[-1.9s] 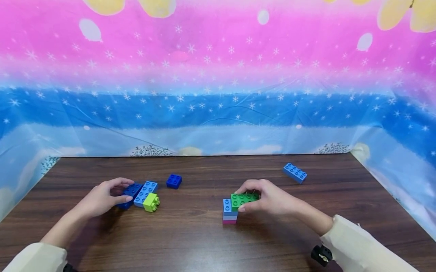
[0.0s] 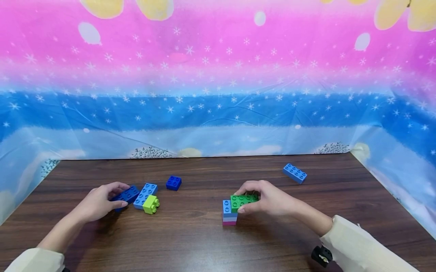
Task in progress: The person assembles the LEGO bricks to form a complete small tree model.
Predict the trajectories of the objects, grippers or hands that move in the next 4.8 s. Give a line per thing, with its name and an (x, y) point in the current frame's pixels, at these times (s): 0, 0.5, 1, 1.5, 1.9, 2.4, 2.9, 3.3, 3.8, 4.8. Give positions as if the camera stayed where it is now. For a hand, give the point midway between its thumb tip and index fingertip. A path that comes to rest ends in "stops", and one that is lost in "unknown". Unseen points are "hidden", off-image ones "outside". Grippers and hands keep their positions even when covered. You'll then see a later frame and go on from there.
long dark blue brick: (125, 197) (124, 191) (148, 188) (183, 197) (201, 202) (215, 204) stops
left hand: (131, 193) (129, 185) (151, 182) (184, 192) (202, 197) (214, 200) (216, 201) (218, 200) stops

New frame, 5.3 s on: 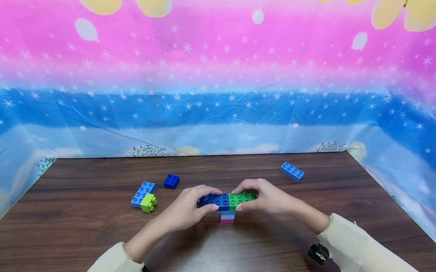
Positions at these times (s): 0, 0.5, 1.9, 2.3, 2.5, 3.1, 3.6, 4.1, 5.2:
long light blue brick: (292, 171) (292, 171) (293, 170) (293, 170) (293, 172) (290, 177) (280, 175) (263, 181) (238, 195)
right hand: (230, 199) (230, 197) (282, 164) (284, 165) (284, 167) (282, 172) (271, 174) (254, 179) (230, 192)

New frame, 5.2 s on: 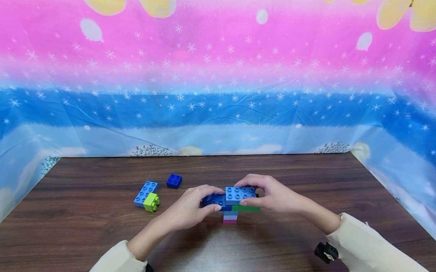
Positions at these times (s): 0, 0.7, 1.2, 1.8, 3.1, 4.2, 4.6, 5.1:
left hand: (219, 196) (219, 195) (224, 194) (224, 194) (224, 194) (201, 189) (172, 188) (160, 196)

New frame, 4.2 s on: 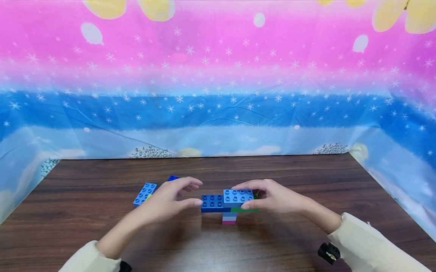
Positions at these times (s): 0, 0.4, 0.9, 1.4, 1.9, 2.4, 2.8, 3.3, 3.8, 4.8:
square lime green brick: (149, 196) (149, 196) (149, 196) (152, 202) (152, 203) (152, 201) (159, 197) (179, 190) (201, 190) (217, 196)
left hand: (200, 190) (171, 189) (159, 198) (157, 201) (157, 201) (156, 198) (161, 194) (177, 189) (197, 187) (212, 192)

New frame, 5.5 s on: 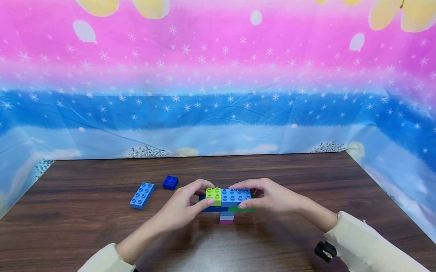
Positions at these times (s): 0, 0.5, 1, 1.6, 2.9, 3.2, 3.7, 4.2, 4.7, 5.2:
left hand: (211, 192) (211, 193) (211, 194) (211, 193) (197, 180) (174, 171) (148, 177) (145, 186) stops

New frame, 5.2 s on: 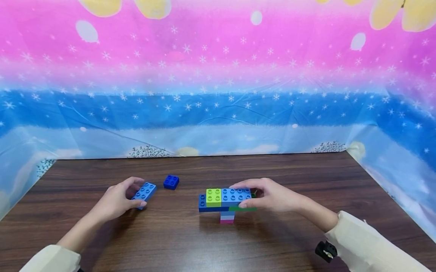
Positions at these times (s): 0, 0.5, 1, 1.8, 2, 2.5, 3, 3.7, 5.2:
long light blue brick: (144, 195) (144, 195) (149, 186) (188, 183) (200, 182) (222, 185) (227, 187) stops
left hand: (146, 189) (145, 190) (149, 183) (184, 181) (194, 181) (215, 184) (220, 185) stops

